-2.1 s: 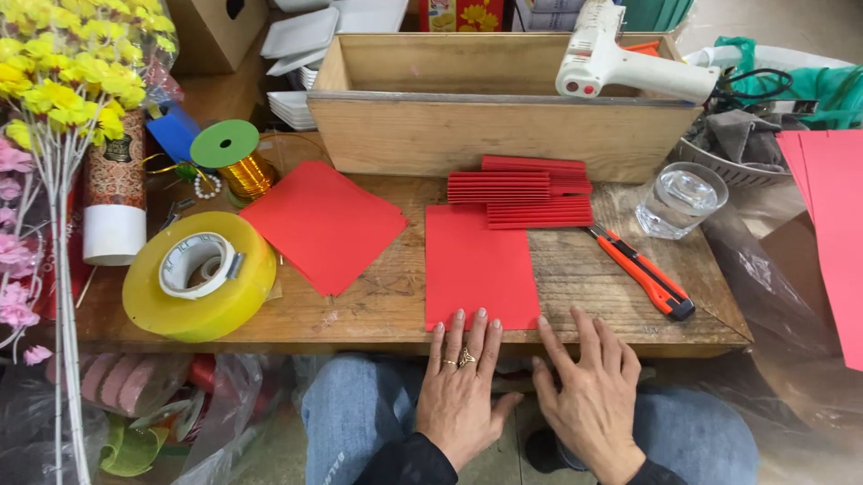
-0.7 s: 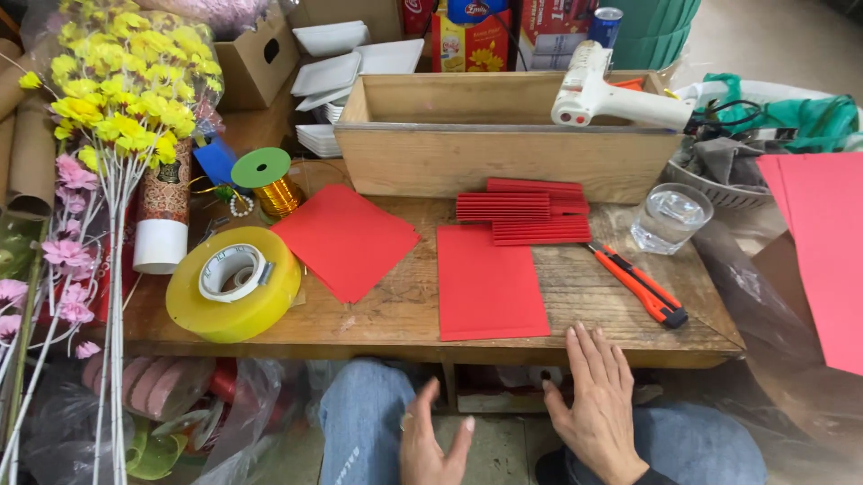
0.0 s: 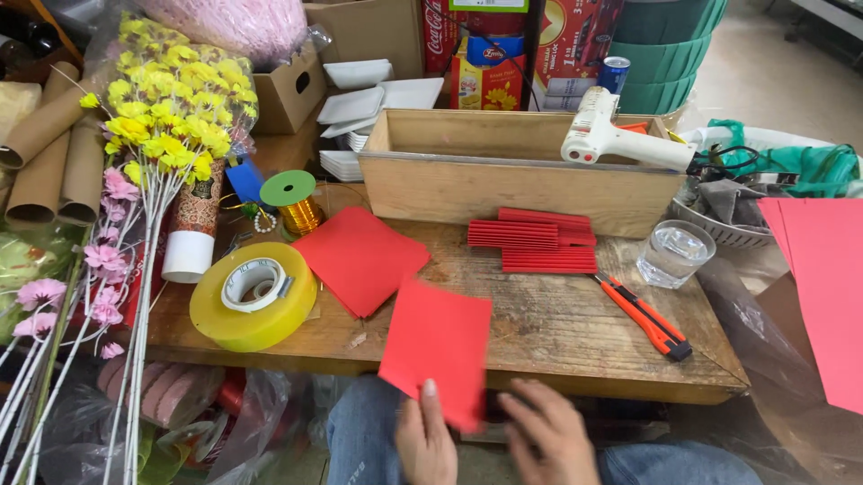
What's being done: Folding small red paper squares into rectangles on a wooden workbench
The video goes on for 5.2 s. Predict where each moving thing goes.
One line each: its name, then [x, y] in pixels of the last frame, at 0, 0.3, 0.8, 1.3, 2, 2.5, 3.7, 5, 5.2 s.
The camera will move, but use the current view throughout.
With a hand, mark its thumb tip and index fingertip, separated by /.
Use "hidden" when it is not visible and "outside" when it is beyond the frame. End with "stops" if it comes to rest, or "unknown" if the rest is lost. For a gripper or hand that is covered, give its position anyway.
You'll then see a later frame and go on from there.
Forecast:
red paper sheet with pleated edge: [437, 350] [452, 334] [485, 317] [488, 304] stops
left hand: [429, 391]/[428, 380] [454, 398]/[457, 356] [496, 375]/[494, 346] [470, 356]/[477, 347] [470, 347]/[480, 343] [470, 363]/[477, 337] [517, 403]/[493, 341] [529, 427]/[504, 343] [492, 409]/[455, 347]
right hand: [510, 427]/[504, 398] [553, 417]/[556, 386] [532, 378]/[523, 361] [522, 365]/[516, 351] [516, 338]/[514, 332] [515, 342]/[514, 338] [511, 373]/[504, 339] [547, 375]/[542, 340] [549, 376]/[542, 340]

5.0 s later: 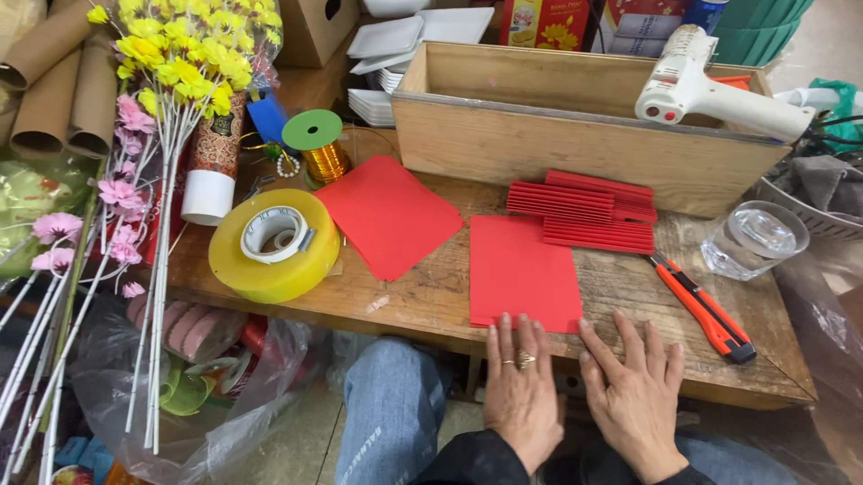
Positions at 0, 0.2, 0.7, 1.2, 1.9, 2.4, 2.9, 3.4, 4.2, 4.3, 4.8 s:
red paper sheet with pleated edge: [523, 273] [523, 274] [522, 277] [487, 308] [523, 308] [523, 285] stops
left hand: [556, 412]/[539, 324] [517, 389]/[484, 322] [499, 381]/[459, 347] [475, 342]/[476, 346] [524, 358]/[534, 342] [506, 332]/[514, 326] [504, 330]/[509, 322] [505, 329]/[506, 331] [535, 382]/[506, 321] stops
right hand: [584, 363]/[582, 324] [586, 364]/[583, 325] [579, 365]/[575, 329] [578, 395]/[580, 362] [568, 377]/[561, 359] [564, 344]/[563, 337] [560, 330]/[560, 332] [559, 328]/[560, 321] [557, 331]/[561, 324] [558, 330]/[563, 325] [580, 323]/[575, 313]

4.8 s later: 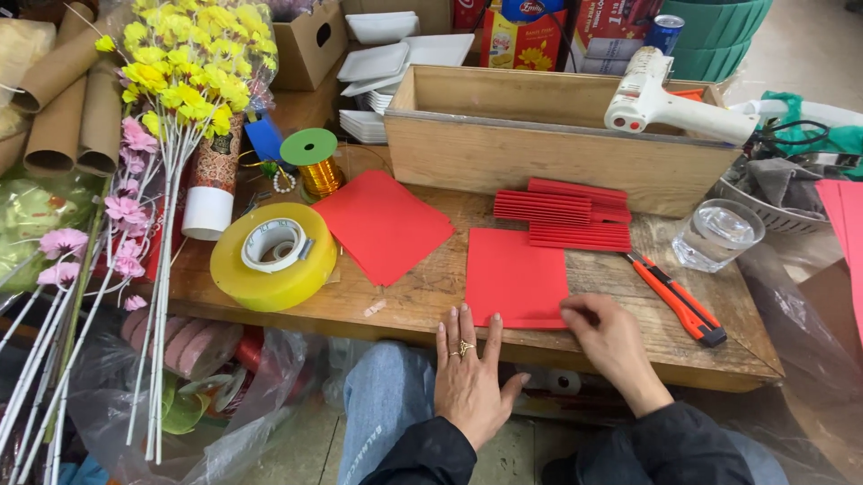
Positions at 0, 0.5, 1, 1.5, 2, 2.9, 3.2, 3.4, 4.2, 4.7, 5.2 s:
red paper sheet with pleated edge: [516, 278] [516, 276] [519, 277] [518, 277] [484, 301] [501, 305] [521, 297] [518, 294] [522, 283] stops
left hand: [525, 375]/[496, 316] [509, 373]/[496, 312] [518, 385]/[497, 313] [509, 385]/[488, 315] [482, 380]/[446, 360] [531, 354]/[528, 316] [495, 351]/[506, 331] [501, 348]/[501, 332] [497, 324]/[502, 327] [501, 328]/[504, 325] [501, 327]/[504, 320]
right hand: [566, 315]/[562, 306] [518, 366]/[507, 318] [581, 364]/[571, 324] [582, 366]/[573, 325] [564, 374]/[548, 333] [556, 376]/[547, 354] [581, 355]/[573, 338] [574, 354]/[568, 338] [552, 330]/[549, 321] [558, 323]/[552, 315] [559, 325]/[553, 317]

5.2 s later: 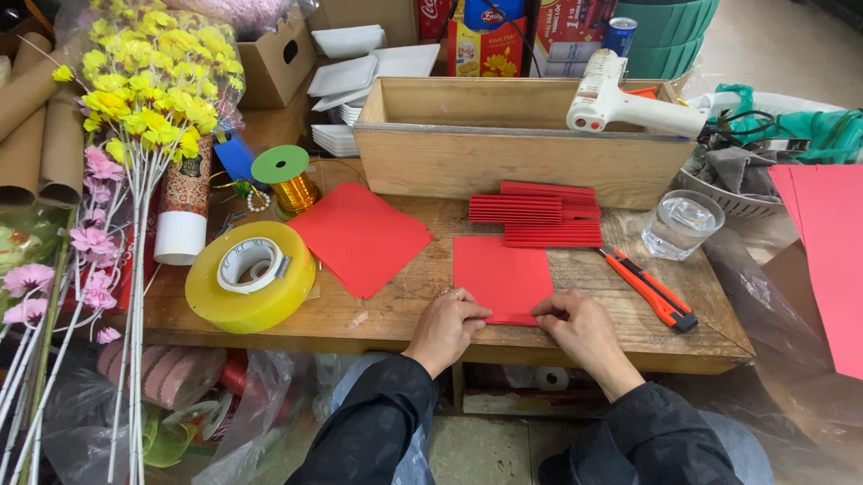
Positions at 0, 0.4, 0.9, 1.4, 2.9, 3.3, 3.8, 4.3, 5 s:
red paper sheet with pleated edge: [502, 280] [502, 279] [504, 279] [506, 280] [500, 279] [495, 281] [459, 296] [478, 306] [485, 297]
left hand: [485, 326]/[488, 319] [486, 334]/[491, 324] [499, 367]/[491, 315] [507, 372]/[492, 315] [491, 383]/[456, 308] [473, 372]/[439, 354] [458, 345]/[442, 309] [491, 341]/[488, 302] [482, 347]/[486, 329]
right hand: [540, 320]/[534, 313] [542, 323]/[532, 316] [504, 345]/[500, 316] [561, 346]/[554, 317] [559, 346]/[555, 317] [552, 347]/[546, 318] [543, 352]/[545, 324] [527, 364]/[517, 344] [520, 353]/[516, 332]

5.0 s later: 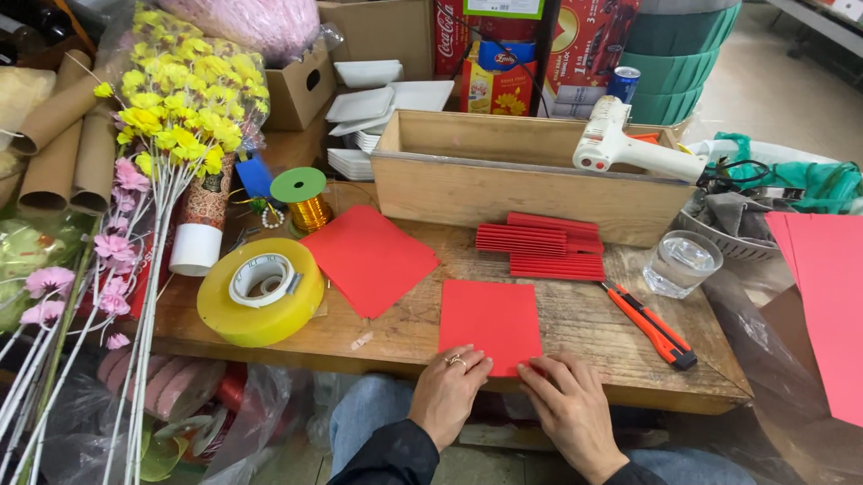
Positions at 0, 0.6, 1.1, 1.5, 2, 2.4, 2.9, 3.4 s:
red paper sheet with pleated edge: [489, 327] [500, 317] stops
left hand: [484, 378]/[489, 360] [481, 346]/[487, 341] [484, 356]/[487, 352] [485, 357]/[487, 354] [493, 371]/[489, 351] [522, 411]/[495, 351] [510, 418]/[495, 349] [513, 410]/[494, 347]
right hand: [523, 386]/[520, 365] [537, 355]/[534, 350] [538, 353]/[537, 346] [539, 354]/[537, 347] [536, 352]/[537, 349] [537, 350]/[539, 347] [512, 388]/[504, 348] [563, 388]/[553, 350]

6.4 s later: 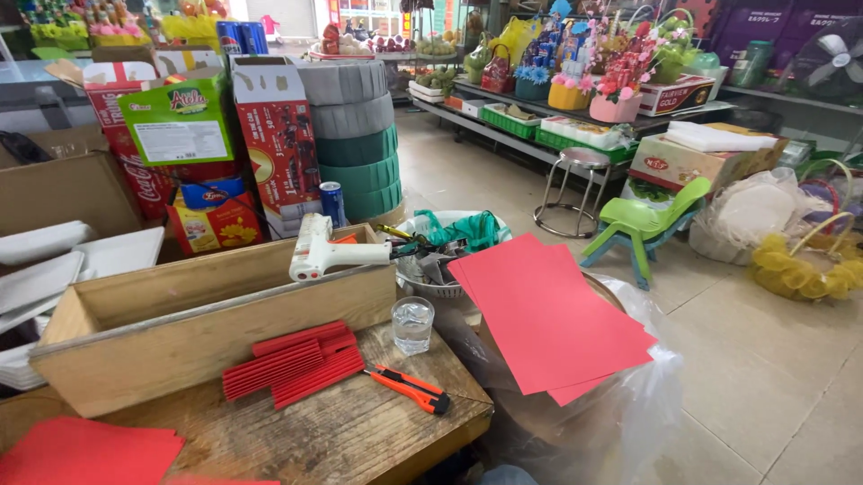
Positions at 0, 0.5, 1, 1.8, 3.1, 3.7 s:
red paper sheet with pleated edge: hidden hidden [283, 475] [279, 448] stops

